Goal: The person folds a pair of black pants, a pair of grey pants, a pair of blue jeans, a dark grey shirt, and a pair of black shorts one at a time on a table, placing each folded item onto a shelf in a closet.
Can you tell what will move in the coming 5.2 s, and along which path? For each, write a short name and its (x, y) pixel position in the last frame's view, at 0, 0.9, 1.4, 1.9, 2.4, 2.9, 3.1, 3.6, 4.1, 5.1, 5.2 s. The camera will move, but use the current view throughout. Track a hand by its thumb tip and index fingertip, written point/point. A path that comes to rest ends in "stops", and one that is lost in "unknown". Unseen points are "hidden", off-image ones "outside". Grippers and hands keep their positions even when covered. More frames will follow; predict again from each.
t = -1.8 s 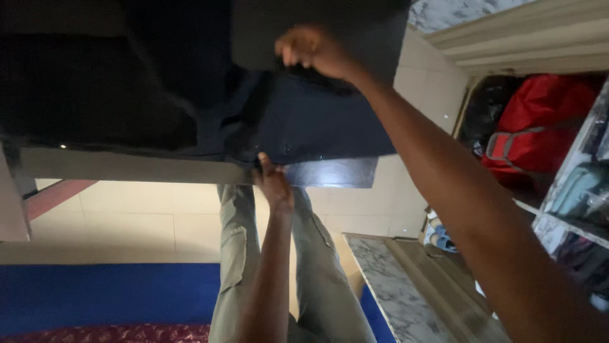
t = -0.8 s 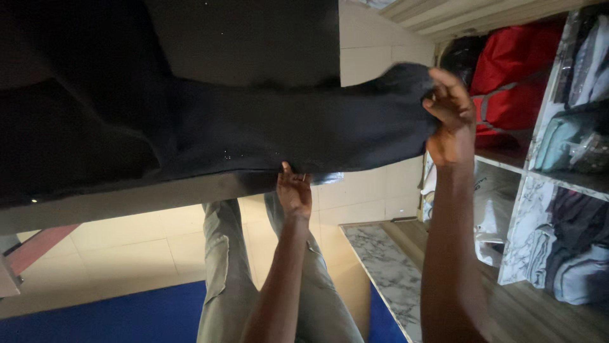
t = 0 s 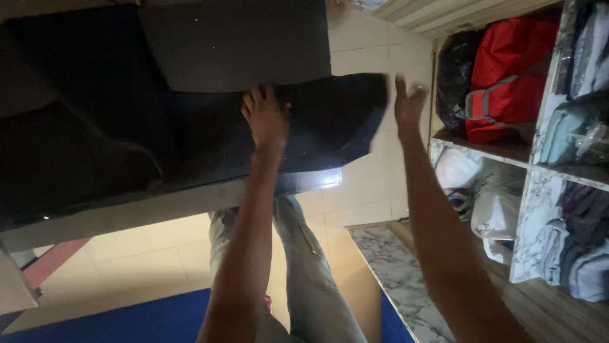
black pants: (176, 133) (160, 137) (151, 132) (175, 135) (175, 136) (187, 140) (183, 138) (185, 137) (183, 135) (202, 132) (209, 125)
left hand: (287, 105)/(271, 82) (206, 85)/(175, 73) (183, 158)/(172, 141) (104, 162)/(68, 155) (74, 155)/(35, 153) (253, 175)/(244, 155) (240, 189)/(239, 165) (235, 174)/(233, 164) (225, 192)/(230, 175) (198, 90)/(197, 85) (205, 82)/(202, 76)
right hand: (397, 79)/(415, 79) (356, 117)/(362, 113) (132, 31)/(166, 51) (341, 111)/(335, 100) (366, 138)/(372, 134) (371, 134)/(362, 131) (361, 126)/(356, 130) (383, 126)/(385, 128) (384, 130)/(384, 132) (386, 106)/(389, 111) (405, 99)/(410, 107)

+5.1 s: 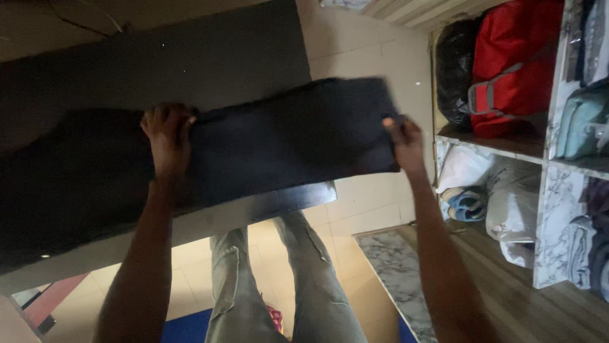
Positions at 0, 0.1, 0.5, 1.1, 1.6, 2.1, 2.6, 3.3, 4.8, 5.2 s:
black pants: (195, 160) (202, 153) (198, 154) (194, 154) (206, 143) (216, 141) (194, 141) (204, 143) (169, 146) (169, 152)
left hand: (190, 117)/(189, 112) (197, 109)/(194, 103) (137, 146)/(107, 132) (160, 104)/(119, 84) (254, 157)/(235, 130) (289, 183)/(289, 154) (253, 169)/(248, 138) (288, 182)/(279, 150) (263, 181)/(271, 173) (222, 175)/(224, 185)
right hand: (386, 125)/(389, 129) (405, 117)/(411, 125) (413, 109)/(418, 127) (409, 131)/(420, 132) (441, 123)/(447, 120) (421, 125)/(426, 125) (396, 145)/(411, 139) (419, 161)/(429, 147) (284, 107)/(298, 89) (290, 107)/(306, 106)

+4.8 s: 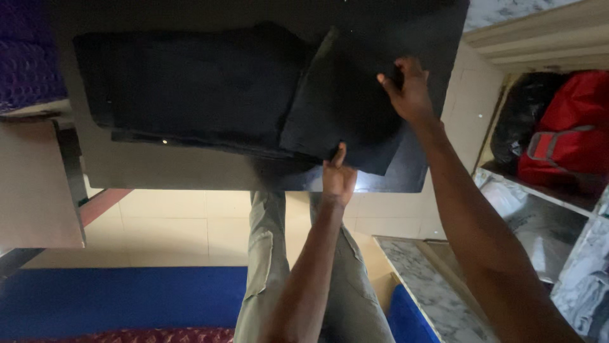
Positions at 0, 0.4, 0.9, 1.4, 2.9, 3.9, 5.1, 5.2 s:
black pants: (252, 95) (254, 100) (257, 96) (271, 105) (307, 119) (329, 118) (318, 115) (321, 110)
left hand: (333, 150)/(343, 143) (301, 134)/(301, 145) (297, 145)/(286, 140) (315, 148)/(313, 144) (254, 160)/(255, 144) (265, 78)/(250, 50) (346, 166)/(338, 162) (349, 166)/(339, 162)
right hand: (379, 78)/(398, 62) (386, 79)/(395, 83) (362, 92)/(381, 56) (321, 144)/(330, 126) (246, 110)/(265, 88) (311, 106)/(318, 113) (407, 104)/(424, 97) (416, 104)/(429, 98)

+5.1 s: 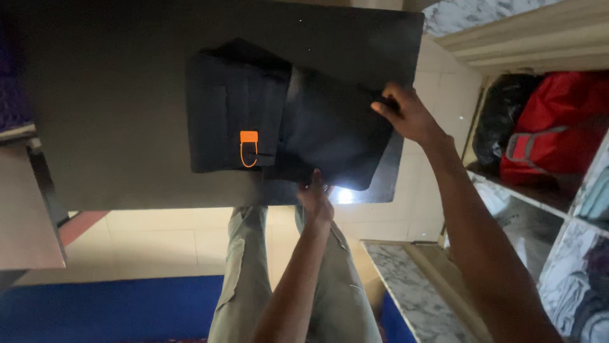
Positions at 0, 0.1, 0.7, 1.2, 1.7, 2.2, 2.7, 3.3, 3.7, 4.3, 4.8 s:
black pants: (287, 119) (290, 115) (296, 109) (305, 111) (304, 113) (285, 108) (313, 113) (334, 107) (341, 110) (347, 102) (345, 168)
left hand: (317, 171)/(311, 167) (321, 170)/(312, 166) (341, 167)/(332, 161) (356, 170)/(358, 176) (230, 145)/(207, 143) (216, 121)/(201, 108) (300, 143)/(297, 121) (308, 83)/(286, 65) (310, 56)/(291, 39) (307, 107)/(284, 92) (297, 175)/(310, 155)
right hand: (372, 109)/(388, 103) (379, 109)/(393, 103) (393, 93)/(398, 87) (388, 93)/(397, 79) (299, 132)/(309, 101) (295, 117)/(290, 89) (333, 118)/(354, 94) (374, 102)/(393, 104) (373, 99)/(382, 110) (364, 74)/(396, 49) (376, 168)/(364, 161)

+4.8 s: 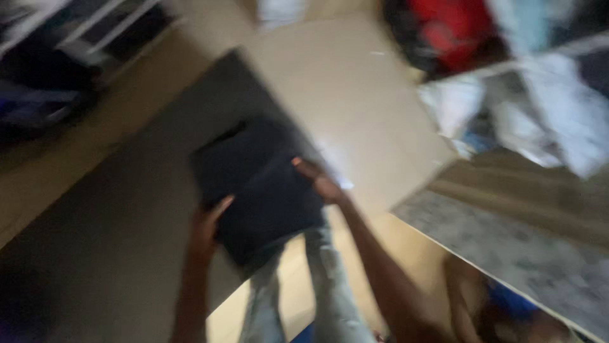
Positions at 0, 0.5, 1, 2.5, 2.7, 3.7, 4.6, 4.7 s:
black pants: (259, 191) (415, 274) outside outside outside outside hidden hidden
left hand: (232, 221)/(229, 199) (369, 273)/(352, 248) outside/(593, 268) outside outside outside unknown
right hand: (300, 164)/(296, 161) (464, 293)/(442, 272) outside outside outside outside unknown

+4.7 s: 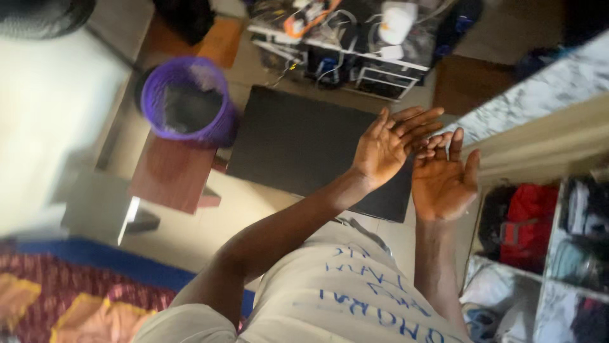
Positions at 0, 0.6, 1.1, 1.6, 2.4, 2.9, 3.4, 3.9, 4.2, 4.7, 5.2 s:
grey pants: (188, 109) (188, 109) (188, 109) (188, 109) (188, 109) (188, 109) (118, 68) (158, 78) (173, 73) (266, 81) (332, 62)
left hand: (381, 109)/(420, 109) (283, 122)/(303, 108) (245, 139)/(250, 140) (169, 151)/(182, 143) (159, 122)/(163, 116) (177, 113)/(179, 119) (167, 112)/(172, 117) (179, 94)/(186, 97) (165, 101)/(181, 95) (260, 91)/(254, 89) (288, 74)/(289, 75)
right hand: (480, 153)/(459, 135) (358, 105)/(337, 103) (288, 115)/(276, 118) (221, 116)/(215, 124) (189, 95)/(176, 99) (188, 96)/(179, 98) (180, 94)/(174, 97) (199, 97)/(204, 96) (210, 73)/(216, 79) (323, 102)/(321, 91) (412, 78)/(409, 55)

